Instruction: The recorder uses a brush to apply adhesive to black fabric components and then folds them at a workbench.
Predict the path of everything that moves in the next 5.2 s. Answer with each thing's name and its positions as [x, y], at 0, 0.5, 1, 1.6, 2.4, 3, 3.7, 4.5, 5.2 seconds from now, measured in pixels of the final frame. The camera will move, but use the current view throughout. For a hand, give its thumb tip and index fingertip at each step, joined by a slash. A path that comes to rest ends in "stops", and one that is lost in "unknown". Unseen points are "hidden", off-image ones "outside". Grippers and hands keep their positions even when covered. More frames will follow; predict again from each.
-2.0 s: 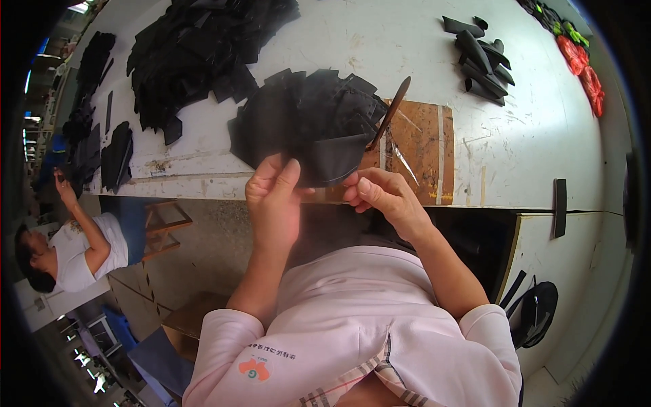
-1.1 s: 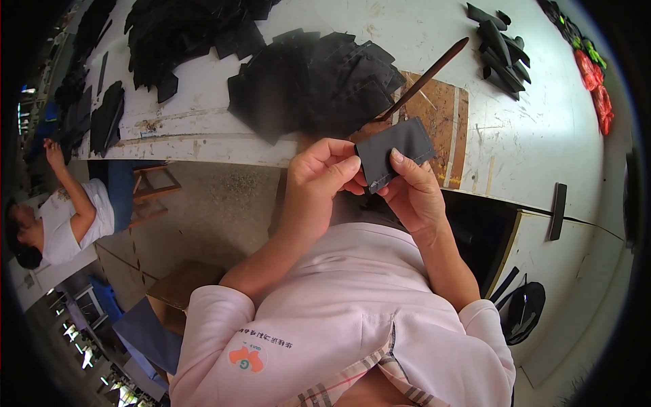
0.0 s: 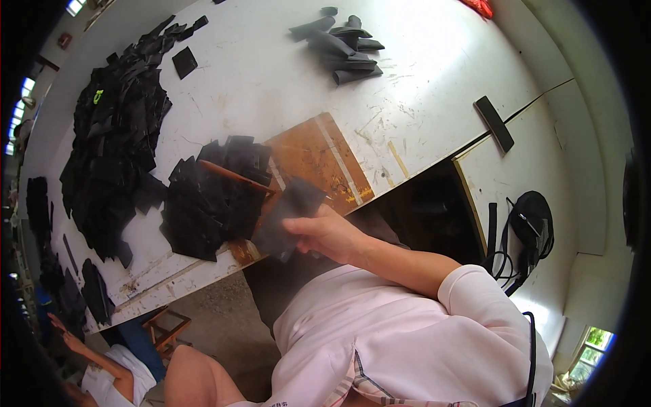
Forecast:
right hand: [288, 224]/[280, 216] [292, 218]/[285, 209] [294, 216]/[285, 209] [295, 212]/[284, 205] [292, 209]/[283, 207] [293, 208]/[283, 204] [293, 207]/[280, 199] [290, 209]/[280, 200] [291, 211]/[282, 205]

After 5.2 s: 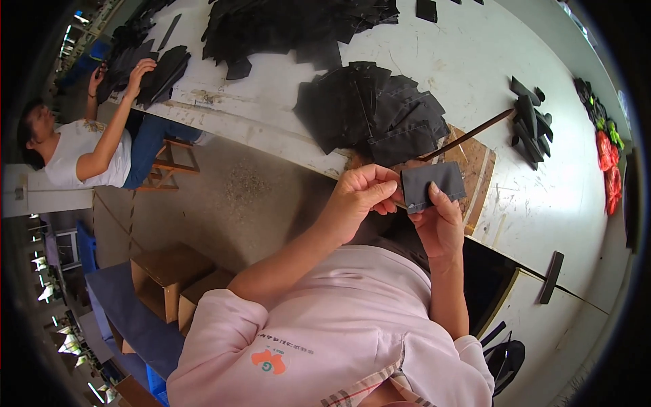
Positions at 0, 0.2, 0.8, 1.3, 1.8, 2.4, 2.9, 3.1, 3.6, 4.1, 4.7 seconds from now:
black stitched fabric sleeve: [432, 184] [431, 188] [427, 190] [422, 184] [414, 182] [414, 188] [414, 214] [413, 219] [403, 219] [398, 214] [404, 209]
left hand: [393, 184]/[399, 183] [395, 182]/[400, 182] [398, 191]/[404, 188] [400, 190]/[398, 189] [406, 191]/[403, 181] [406, 193]/[402, 187] [405, 208]/[407, 202] [405, 205]/[404, 202] [393, 196]/[394, 194] [378, 199]/[384, 197] [384, 198]/[382, 197]
right hand: [436, 186]/[428, 175] [434, 189]/[427, 178] [428, 192]/[425, 187] [428, 187]/[426, 182] [405, 217]/[416, 190] [415, 193]/[420, 185] [422, 210]/[421, 204] [423, 211]/[430, 214] [416, 212]/[418, 219] [410, 208]/[414, 203] [429, 213]/[431, 201]

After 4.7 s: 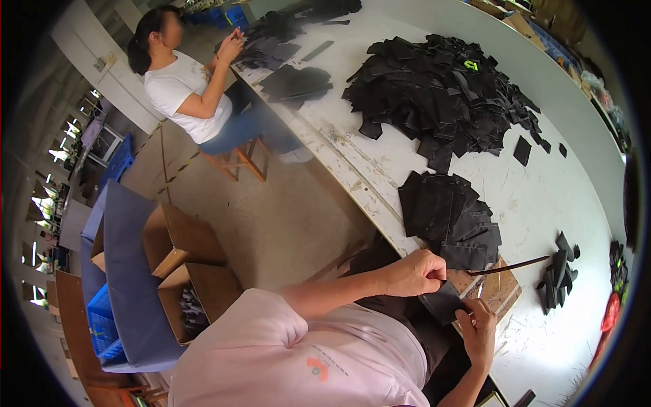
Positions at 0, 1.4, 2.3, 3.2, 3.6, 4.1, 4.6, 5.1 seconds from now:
black stitched fabric sleeve: [444, 302] [466, 270] [469, 280] [465, 283] [473, 280] [471, 280] [480, 300] [472, 288]
left hand: [436, 287]/[435, 286] [464, 286]/[463, 281] [458, 277]/[463, 272] [462, 291]/[469, 280] [460, 280]/[463, 274] [455, 285]/[464, 278] [454, 314]/[486, 295] [461, 285]/[473, 279]
right hand: [458, 313]/[464, 305] [460, 300]/[466, 288] [462, 290]/[464, 287] [469, 287]/[470, 282] [475, 291]/[471, 283] [472, 289]/[469, 281] [487, 307]/[486, 291] [479, 288]/[472, 294]

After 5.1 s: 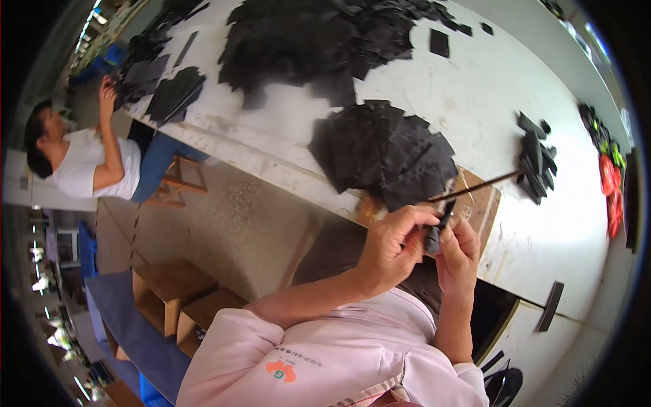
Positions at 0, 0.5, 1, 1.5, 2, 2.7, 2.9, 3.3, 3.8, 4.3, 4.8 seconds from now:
black stitched fabric sleeve: [437, 230] [439, 237] [440, 232] [489, 216] [472, 174] [491, 194] [479, 188] [485, 185] [467, 170] [474, 180] [468, 173]
left hand: [423, 230]/[433, 220] [434, 246]/[445, 217] [446, 234]/[450, 216] [499, 191]/[519, 168] [467, 162]/[479, 149] [498, 190]/[498, 167] [491, 196]/[492, 173] [483, 182]/[491, 174] [480, 190]/[483, 177] [492, 187]/[496, 193] [502, 192]/[502, 186]
right hand: [446, 226]/[441, 235] [453, 232]/[455, 234] [451, 230]/[465, 233] [531, 188]/[515, 205] [487, 170]/[478, 186] [502, 171]/[489, 184] [490, 169]/[477, 181] [511, 183]/[495, 189] [464, 194]/[469, 197] [458, 202]/[460, 209] [466, 202]/[468, 203]

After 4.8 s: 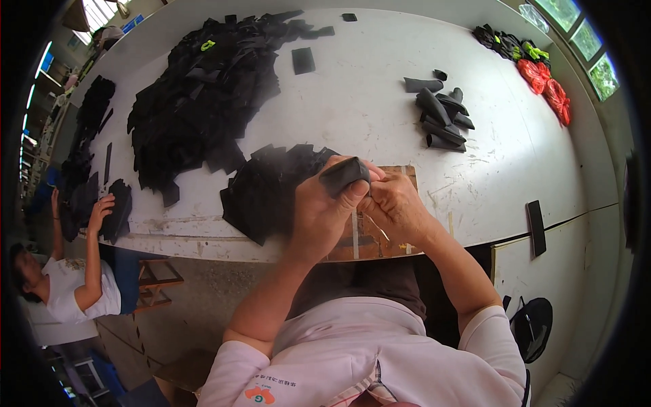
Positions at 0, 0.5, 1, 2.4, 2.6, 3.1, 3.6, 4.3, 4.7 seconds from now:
black stitched fabric sleeve: [345, 177] [363, 180] [365, 186] [401, 96] [458, 84] [440, 105] stops
black stitched fabric sleeve: hidden hidden hidden hidden hidden [306, 214] [343, 245] [361, 237] [367, 233]
left hand: [366, 184]/[373, 174] [371, 181]/[375, 187] [367, 176]/[365, 165] [309, 192]/[310, 187] [316, 230]/[311, 207] [298, 226]/[298, 223] [324, 257]/[330, 252] [335, 253]/[337, 248] [341, 249]/[342, 246]
right hand: [352, 205]/[360, 202] [351, 208]/[360, 211] [349, 207]/[354, 207] [386, 143]/[379, 168] [435, 108]/[404, 119] [347, 235]/[336, 246] [350, 241]/[338, 240] [366, 237]/[356, 235] [371, 235]/[362, 237]

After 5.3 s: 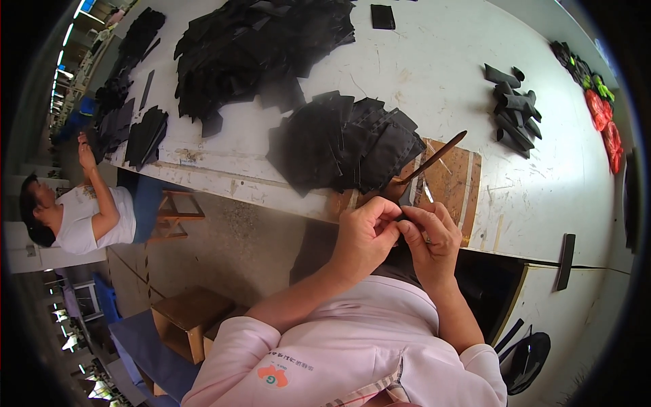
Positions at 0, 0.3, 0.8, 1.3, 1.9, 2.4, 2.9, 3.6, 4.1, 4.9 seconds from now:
black stitched fabric sleeve: [404, 207] [398, 210] [399, 212] [397, 209] [400, 210] [409, 245] [415, 215] [443, 137] [425, 136] [426, 139]
left hand: [400, 224]/[398, 216] [393, 217]/[391, 211] [389, 217]/[392, 211] [391, 219]/[390, 200] [389, 211]/[389, 203] [401, 258]/[422, 222] [408, 209]/[414, 197] [411, 123]/[448, 90] [398, 123]/[412, 105] [406, 139]/[419, 127]
right hand: [400, 226]/[408, 208] [397, 226]/[405, 209] [404, 226]/[404, 220] [406, 215]/[407, 213] [410, 214]/[408, 221] [423, 223]/[417, 229] [421, 206]/[431, 208] [481, 115]/[468, 144] [449, 120]/[440, 147] [445, 121]/[433, 147]

